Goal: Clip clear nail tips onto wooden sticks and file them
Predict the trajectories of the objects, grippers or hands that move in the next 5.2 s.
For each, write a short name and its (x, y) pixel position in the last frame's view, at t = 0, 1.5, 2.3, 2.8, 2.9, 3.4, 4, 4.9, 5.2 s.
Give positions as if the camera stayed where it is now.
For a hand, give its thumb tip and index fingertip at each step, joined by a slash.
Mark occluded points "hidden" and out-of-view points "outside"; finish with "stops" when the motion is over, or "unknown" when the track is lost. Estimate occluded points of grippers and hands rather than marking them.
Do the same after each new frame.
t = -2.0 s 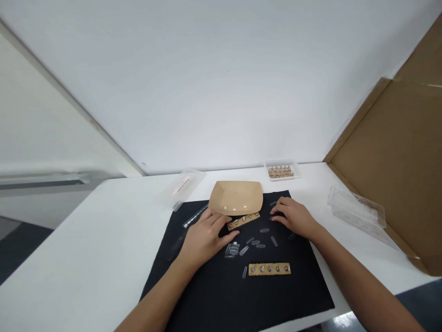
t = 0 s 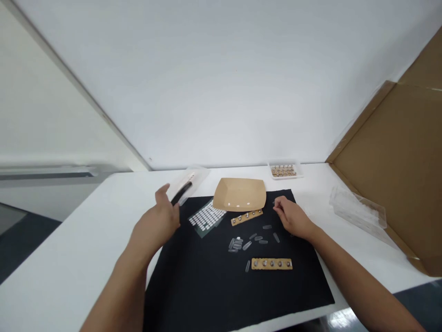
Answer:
black curved nail file: (176, 198) (222, 198) (229, 210) (228, 211) (228, 211) (231, 211) (234, 209) (238, 212) (239, 211)
left hand: (180, 206)/(170, 191) (223, 216)/(217, 222) (230, 227)/(229, 222) (233, 223)/(231, 223) (233, 224)/(232, 225) (236, 228)/(232, 231) (239, 225)/(239, 228) (237, 225)/(238, 225) (237, 224)/(234, 230)
right hand: (277, 209)/(277, 209) (273, 212)/(273, 212) (267, 221)/(268, 219) (267, 222)/(267, 220) stops

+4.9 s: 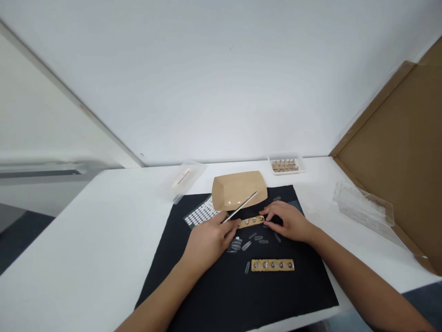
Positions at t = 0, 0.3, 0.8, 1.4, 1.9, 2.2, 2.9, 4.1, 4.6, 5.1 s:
black curved nail file: (236, 211) (237, 211) (234, 208) (255, 236) (226, 198) (217, 193) (219, 196) (217, 192) stops
left hand: (235, 225)/(237, 224) (236, 224)/(232, 229) (236, 223)/(236, 220) (251, 267)/(253, 251) (223, 217)/(232, 204) (218, 209)/(220, 193) (221, 213)/(224, 210) (217, 202)/(217, 199) (218, 201)/(217, 204) (211, 200)/(216, 197)
right hand: (267, 224)/(267, 223) (267, 223)/(267, 223) (269, 220)/(270, 220) (273, 212)/(275, 212) (275, 206)/(273, 202) (277, 204)/(273, 198) (276, 205)/(273, 196) (278, 201)/(275, 195) (279, 200)/(276, 195) (283, 196)/(280, 194)

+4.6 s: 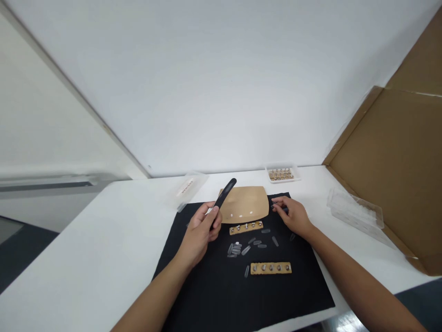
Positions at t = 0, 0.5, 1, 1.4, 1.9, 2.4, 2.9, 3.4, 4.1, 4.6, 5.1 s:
black curved nail file: (220, 201) (220, 199) (221, 201) (226, 205) (227, 207) (227, 210) (226, 207) (231, 204) (234, 208) (221, 201) (221, 204)
clear nail tip: hidden hidden hidden hidden hidden hidden hidden hidden (258, 207) (235, 192) (239, 195)
left hand: (220, 206)/(219, 209) (214, 205)/(218, 203) (218, 210)/(221, 203) (225, 215)/(223, 204) (221, 220)/(223, 209) (219, 223)/(223, 212) (220, 219)/(224, 206) (220, 214)/(226, 207) (228, 218)/(230, 208) (216, 211)/(216, 199) (218, 210)/(220, 205)
right hand: (276, 206)/(273, 201) (279, 202)/(277, 200) (279, 201)/(278, 202) (278, 202)/(278, 203) (278, 202)/(278, 203) (277, 203)/(277, 203) (277, 203)/(277, 204) (280, 199)/(281, 200) (261, 207)/(259, 208) (238, 193)/(241, 196) (241, 195)/(244, 198)

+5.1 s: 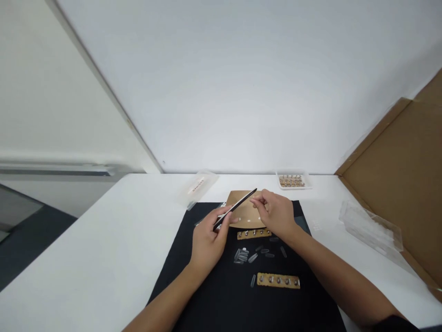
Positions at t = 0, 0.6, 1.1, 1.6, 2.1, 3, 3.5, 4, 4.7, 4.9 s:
black curved nail file: (233, 207) (240, 210) stops
left hand: (231, 213)/(232, 208) (238, 220)/(239, 212) (237, 219)/(240, 211) (237, 221)/(240, 213) (238, 222)/(242, 214) (235, 220)/(235, 214) stops
right hand: (254, 199)/(256, 203) (250, 203)/(251, 206) (252, 202)/(253, 205) (253, 203)/(255, 206) (256, 202)/(258, 204) (264, 212)/(273, 222) (265, 215)/(274, 222) (269, 217)/(277, 227) (270, 215)/(276, 224) (268, 215)/(275, 224)

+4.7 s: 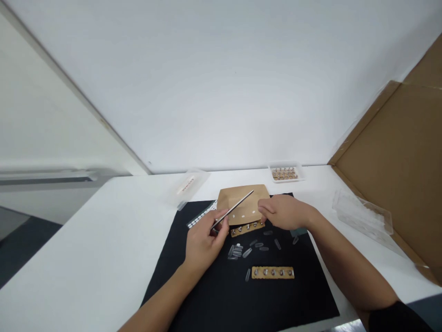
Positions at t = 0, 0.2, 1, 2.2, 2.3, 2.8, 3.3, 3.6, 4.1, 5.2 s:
right hand: (261, 210)/(268, 219) (258, 210)/(266, 219) (248, 216)/(251, 225) (238, 225)/(243, 230) (237, 225)/(242, 230) (244, 200)/(248, 207) (246, 200)/(251, 209) (244, 203)/(249, 211) (246, 198)/(249, 205) (244, 200)/(248, 206)

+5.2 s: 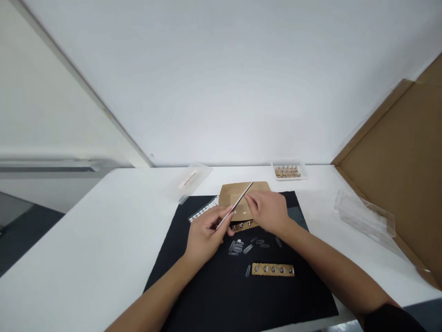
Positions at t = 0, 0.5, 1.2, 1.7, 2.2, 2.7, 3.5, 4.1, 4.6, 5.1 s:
clear nail tip: (245, 196) (240, 203) (241, 201) (243, 193) (249, 189) (241, 196) (248, 187) (255, 183) (250, 187) (244, 194)
right hand: (247, 196)/(250, 202) (244, 199)/(247, 204) (244, 199)/(249, 205) (246, 195)/(251, 202) (248, 192)/(252, 199) (245, 194)/(248, 200) (252, 187)/(249, 196) (256, 185)/(258, 186) (252, 187)/(252, 189) (248, 195)/(246, 196)

